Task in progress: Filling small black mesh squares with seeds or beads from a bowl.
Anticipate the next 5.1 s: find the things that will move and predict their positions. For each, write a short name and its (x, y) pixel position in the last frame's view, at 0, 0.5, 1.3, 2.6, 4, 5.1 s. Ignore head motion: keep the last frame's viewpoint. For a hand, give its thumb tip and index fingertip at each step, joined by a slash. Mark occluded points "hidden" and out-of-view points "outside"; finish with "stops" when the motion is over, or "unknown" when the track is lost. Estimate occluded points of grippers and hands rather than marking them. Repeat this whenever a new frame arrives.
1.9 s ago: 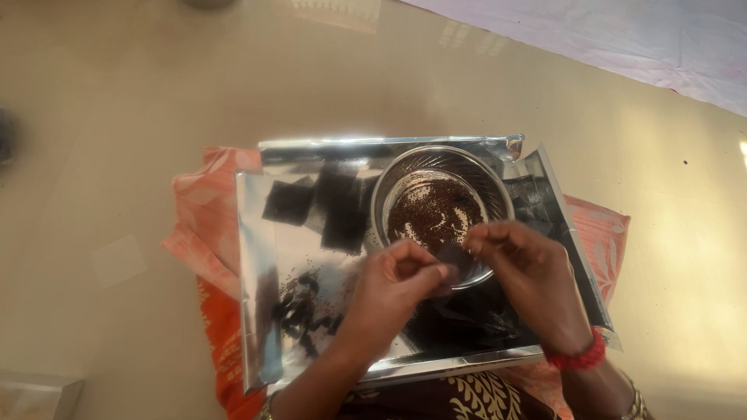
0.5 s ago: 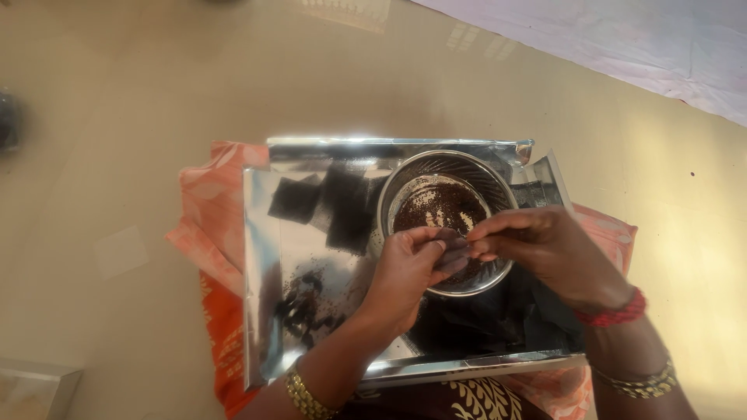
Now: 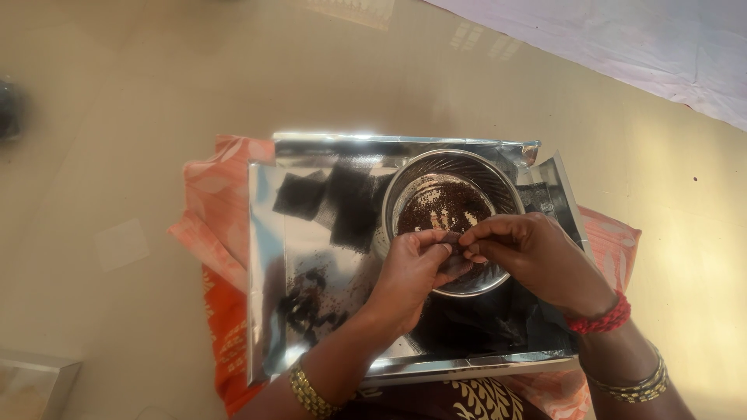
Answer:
small black mesh square: (455, 253) (458, 251) (460, 253) (465, 255) (464, 253) (468, 261)
left hand: (450, 243)/(467, 243) (449, 243)/(466, 244) (451, 250)/(457, 241) (459, 255)/(460, 241) (459, 258)/(460, 245) (461, 263)/(461, 253)
right hand: (476, 249)/(463, 243) (499, 237)/(489, 229) (479, 246)/(471, 240) (480, 259)/(474, 246) (472, 261)/(462, 241) (477, 268)/(467, 256)

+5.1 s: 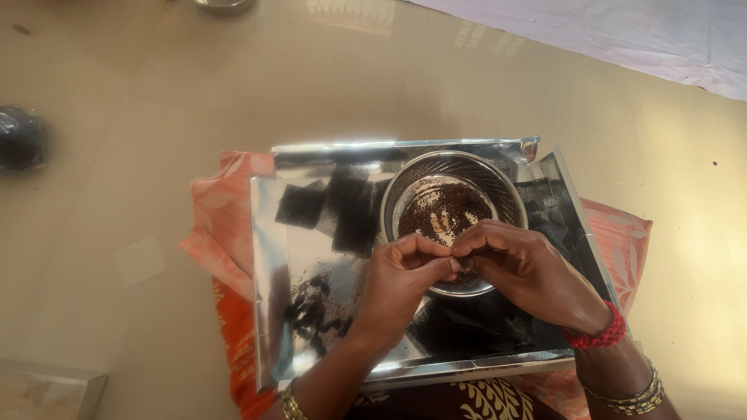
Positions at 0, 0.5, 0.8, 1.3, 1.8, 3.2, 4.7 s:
left hand: (453, 264)/(453, 254) (453, 260)/(454, 250) (459, 266)/(461, 254) (449, 267)/(455, 260) (461, 268)/(462, 259) (448, 262)/(453, 262) (479, 278)/(481, 271)
right hand: (469, 267)/(458, 256) (466, 261)/(456, 254) (473, 256)/(464, 250) (471, 281)/(458, 264) (473, 253)/(467, 247) (463, 282)/(444, 241) (493, 260)/(487, 235)

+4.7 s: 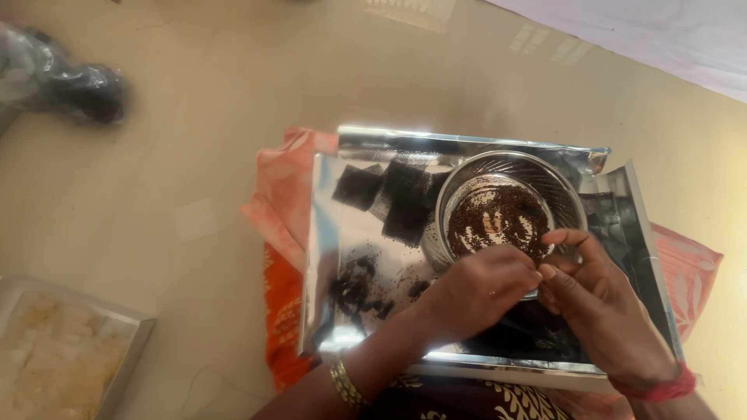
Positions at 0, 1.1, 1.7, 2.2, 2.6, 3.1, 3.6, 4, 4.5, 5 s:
small black mesh square: hidden hidden hidden (601, 284) (547, 294) (477, 231) (467, 225) (471, 228) (461, 220) (466, 234)
left hand: (533, 288)/(535, 281) (460, 286)/(458, 281) (420, 303)/(426, 286) (545, 370)/(523, 339) (540, 295)/(526, 266) (456, 232)/(460, 232) (453, 217)/(458, 218) (455, 213)/(458, 212) (452, 221)/(456, 217) (458, 229)/(468, 220)
right hand: (550, 271)/(544, 244) (515, 311)/(506, 268) (576, 308)/(583, 287) (637, 277)/(625, 269) (579, 282)/(569, 270) (504, 218)/(493, 198) (488, 282)/(477, 267) (497, 253)/(487, 222) (558, 268)/(553, 247) (490, 282)/(476, 273)

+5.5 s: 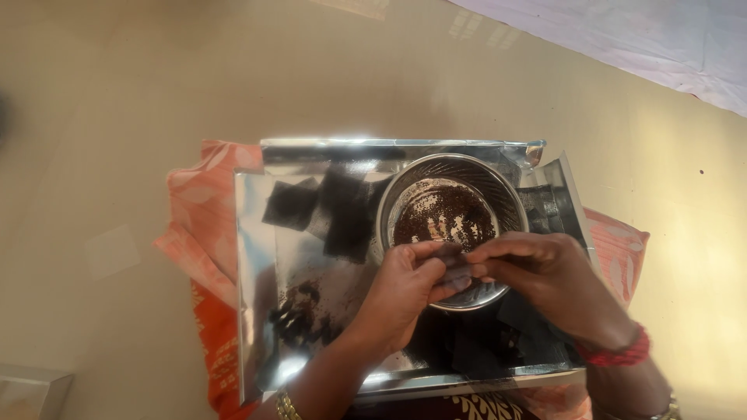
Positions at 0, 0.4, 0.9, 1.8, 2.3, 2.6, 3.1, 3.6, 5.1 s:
small black mesh square: (453, 264) (451, 262) (455, 262) (450, 258) (453, 262) (450, 261) (455, 276) (455, 274) (452, 283)
left hand: (446, 260)/(464, 253) (449, 261)/(468, 257) (449, 253)/(466, 251) (442, 255)/(459, 247) (445, 260)/(463, 257) (445, 259)/(463, 256) (451, 275)/(463, 275) (452, 279)/(465, 282) (448, 286)/(458, 291)
right hand: (488, 266)/(475, 256) (480, 263)/(467, 250) (509, 264)/(496, 244) (496, 249)/(495, 237) (490, 279)/(468, 257) (497, 279)/(465, 255) (481, 301)/(463, 276) (479, 298)/(463, 269) (465, 296)/(461, 281)

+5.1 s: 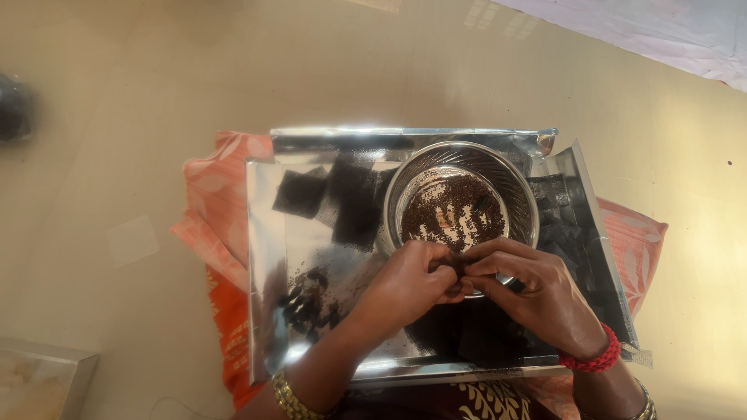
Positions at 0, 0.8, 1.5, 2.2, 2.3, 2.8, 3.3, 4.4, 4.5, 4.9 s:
small black mesh square: (459, 272) (466, 257) (469, 253) (463, 247) (465, 245) (474, 242) (483, 251) (495, 232) (495, 232) (489, 240)
left hand: (455, 275)/(465, 280) (472, 278)/(465, 253) (465, 265)/(469, 247) (463, 258)/(461, 235) (464, 257)/(465, 229) (472, 257)/(471, 216) (478, 254)/(475, 237) (492, 240)/(495, 232) (491, 239)/(494, 228) (481, 239)/(482, 230)
right hand: (472, 285)/(467, 270) (484, 266)/(476, 255) (480, 269)/(475, 234) (475, 262)/(468, 246) (475, 260)/(468, 249) (481, 257)/(468, 237) (496, 256)/(485, 246) (498, 238)/(496, 238) stops

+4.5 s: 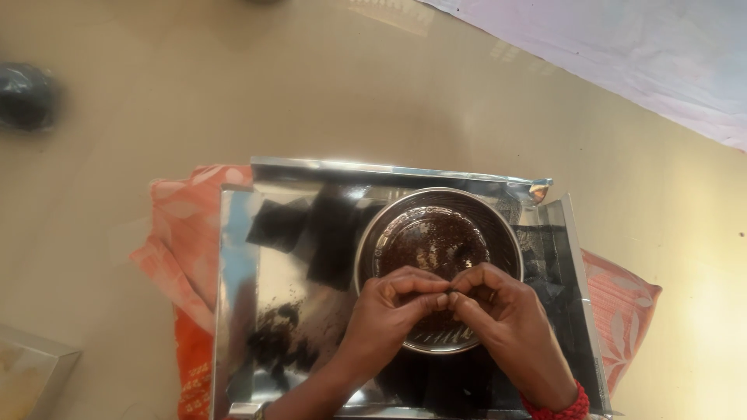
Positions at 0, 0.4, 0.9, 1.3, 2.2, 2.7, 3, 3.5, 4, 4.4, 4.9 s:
small black mesh square: (449, 293) (441, 301) (436, 293) (443, 297) (442, 308) hidden hidden hidden hidden hidden hidden
left hand: (442, 300)/(449, 290) (433, 298)/(437, 289) (426, 293)/(433, 286) (438, 309)/(441, 299) (430, 311)/(440, 300) (425, 315)/(432, 313) (439, 334)/(444, 323) (422, 316)/(426, 313) (437, 332)/(439, 323) (420, 315)/(421, 296) (420, 314)/(419, 306)
right hand: (454, 300)/(451, 296) (448, 304)/(443, 297) (448, 301)/(443, 287) (453, 298)/(447, 292) (452, 313)/(446, 300) (442, 335)/(435, 321) (460, 310)/(455, 301) (440, 342)/(415, 301) (449, 317)/(440, 300) (428, 345)/(404, 298) (441, 354)/(406, 300)

